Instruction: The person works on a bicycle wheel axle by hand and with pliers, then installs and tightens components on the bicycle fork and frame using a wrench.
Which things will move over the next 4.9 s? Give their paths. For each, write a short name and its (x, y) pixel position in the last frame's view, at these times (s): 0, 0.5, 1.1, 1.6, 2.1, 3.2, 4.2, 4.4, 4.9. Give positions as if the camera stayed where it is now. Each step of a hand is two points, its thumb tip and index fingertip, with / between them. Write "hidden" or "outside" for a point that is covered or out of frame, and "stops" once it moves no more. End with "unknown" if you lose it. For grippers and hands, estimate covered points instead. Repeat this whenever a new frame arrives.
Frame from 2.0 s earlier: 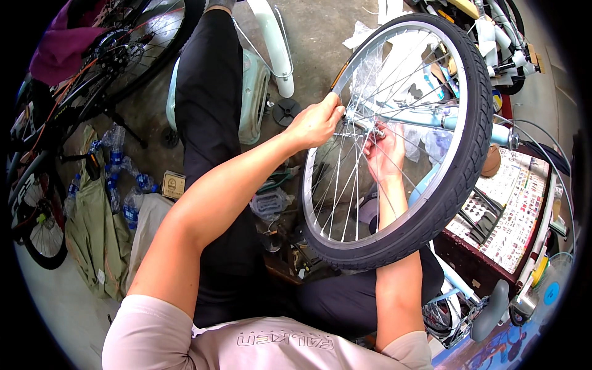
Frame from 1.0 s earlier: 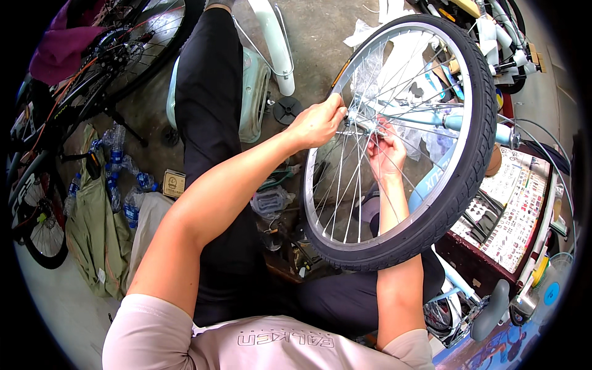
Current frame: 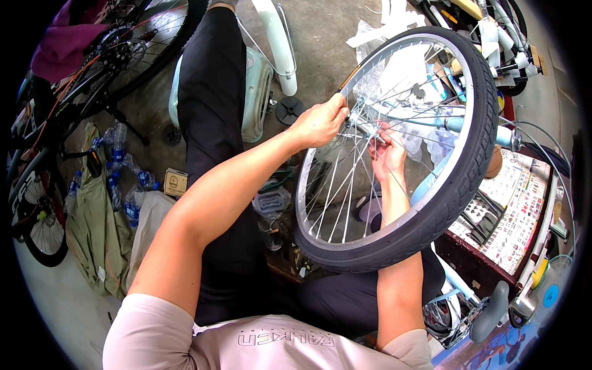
bicycle wheel with black tire: (393, 146) (390, 147) (393, 145) (397, 149) (386, 147) (416, 133) (398, 139) (394, 143) (393, 143)
left hand: (346, 109)/(339, 113) (345, 109)/(338, 111) (347, 110)/(339, 112) (348, 117)/(341, 114) (340, 122)/(335, 120) (342, 111)/(341, 104) (340, 110)/(339, 114) (342, 130)/(350, 112) (340, 126)/(347, 118)
right hand: (385, 133)/(379, 123) (387, 136)/(379, 124) (382, 128)/(378, 127) (384, 136)/(376, 136) (387, 139)/(378, 139) (477, 151)/(497, 124) (375, 139)/(384, 124) (365, 137)/(372, 136) (370, 129)/(372, 140)

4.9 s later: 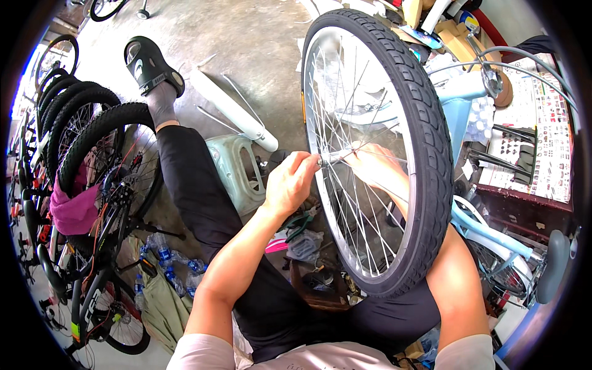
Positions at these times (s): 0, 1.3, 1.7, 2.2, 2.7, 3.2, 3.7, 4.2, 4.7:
bicycle wheel with black tire: (374, 154) (381, 158) (385, 160) stops
left hand: (314, 168)/(315, 159) (314, 167)/(314, 156) (311, 152)/(312, 170) (312, 164)/(318, 153) (312, 160)/(314, 142) (310, 149)/(308, 137) (307, 154)/(306, 137) (308, 149)/(322, 160) (322, 164)/(315, 161)

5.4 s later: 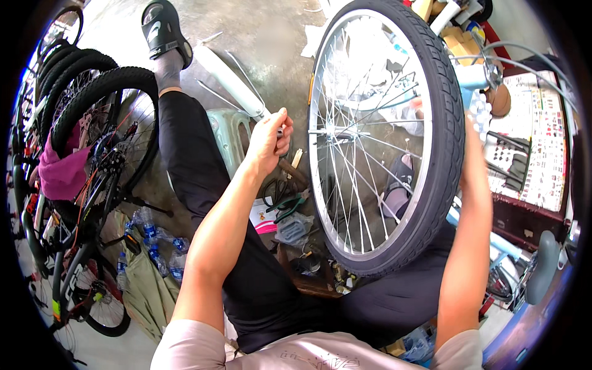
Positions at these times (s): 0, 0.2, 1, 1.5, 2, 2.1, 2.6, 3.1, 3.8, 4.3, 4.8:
bicycle wheel with black tire: (383, 137) (383, 137) (383, 137) (383, 137) (386, 137) (387, 136) (387, 137) (396, 131) (385, 126) (361, 144) (345, 138)
left hand: (284, 110)/(289, 124) (289, 112)/(296, 125) (374, 99)/(394, 113) (287, 160)/(288, 174) (283, 171)/(280, 178) (282, 174)/(279, 182) (289, 171)/(286, 176) (291, 139)/(293, 136) (286, 112)/(283, 105) (434, 161)/(418, 118) (355, 79)/(379, 83)
right hand: (441, 115)/(429, 104) (498, 101)/(491, 78) (388, 128)/(397, 123) (462, 63)/(469, 49) (424, 82)/(430, 54) (427, 82)/(431, 52) (433, 79)/(439, 44) (441, 87)/(447, 47) (435, 85)/(440, 42) (446, 73)/(429, 60) (439, 87)/(423, 82)

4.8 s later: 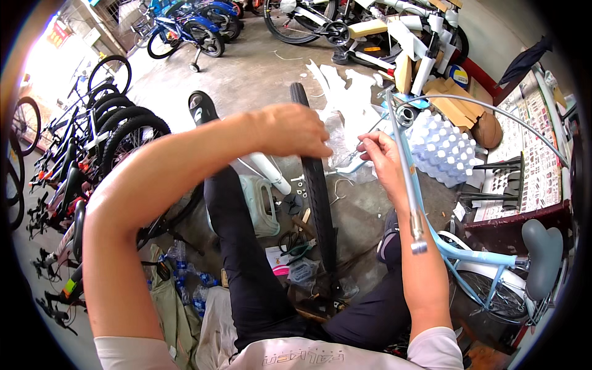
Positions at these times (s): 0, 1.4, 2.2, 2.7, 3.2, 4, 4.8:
bicycle wheel with black tire: (316, 185) (226, 68) (319, 177) (320, 183) (310, 166) (322, 154) (319, 153)
left hand: (306, 149)/(318, 148) outside (324, 112)/(314, 105) (313, 135)/(307, 122) (290, 206)/(288, 204) (309, 194)/(306, 193) (306, 199)/(303, 197)
right hand: (366, 141)/(359, 141) (365, 133)/(389, 91) (344, 144)/(344, 125) (328, 168)/(341, 132) (333, 165)/(346, 132) (338, 160)/(370, 139) (335, 160)/(351, 148)

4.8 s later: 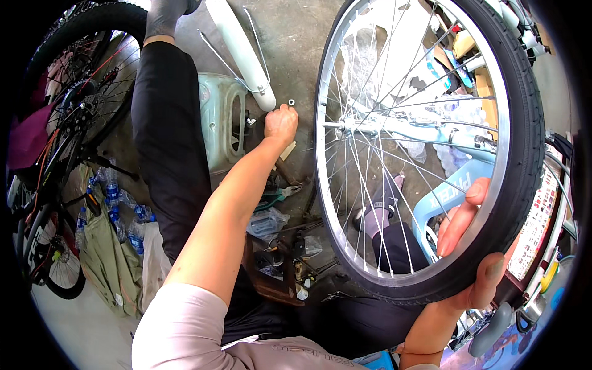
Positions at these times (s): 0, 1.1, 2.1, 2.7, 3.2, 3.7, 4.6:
bicycle wheel with black tire: (426, 139) (431, 167) (432, 174) (436, 177) (439, 191) (435, 194) (437, 197)
left hand: (289, 121)/(286, 116) (326, 112)/(321, 118) (306, 101)/(306, 101) (322, 114)/(316, 120) (319, 113)/(317, 118) (321, 108)/(315, 127) (322, 119)/(319, 114)
right hand: (498, 256)/(482, 178) (492, 232)/(510, 152) (490, 245)/(496, 147) (499, 246)/(488, 147) (501, 250)/(486, 148) (499, 244)/(483, 157) (504, 246)/(484, 159)

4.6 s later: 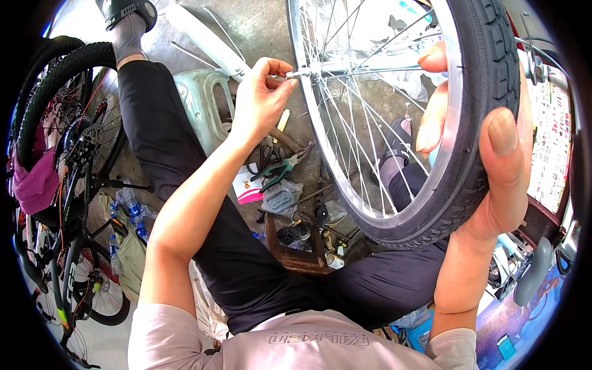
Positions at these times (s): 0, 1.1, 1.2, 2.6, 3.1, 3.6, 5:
bicycle wheel with black tire: (398, 92) (382, 72) (382, 70) (389, 65) (389, 63) (382, 149) (363, 185)
left hand: (293, 76)/(290, 73) (275, 83)/(274, 79) (275, 84)/(275, 79) (271, 80)/(272, 75) (274, 78)/(269, 74) unknown
right hand: (511, 125)/(450, 43) (498, 129)/(445, 40) (502, 131)/(448, 43) (499, 148)/(455, 56) (496, 129)/(474, 52) (461, 112)/(417, 77) (344, 83)/(339, 75)

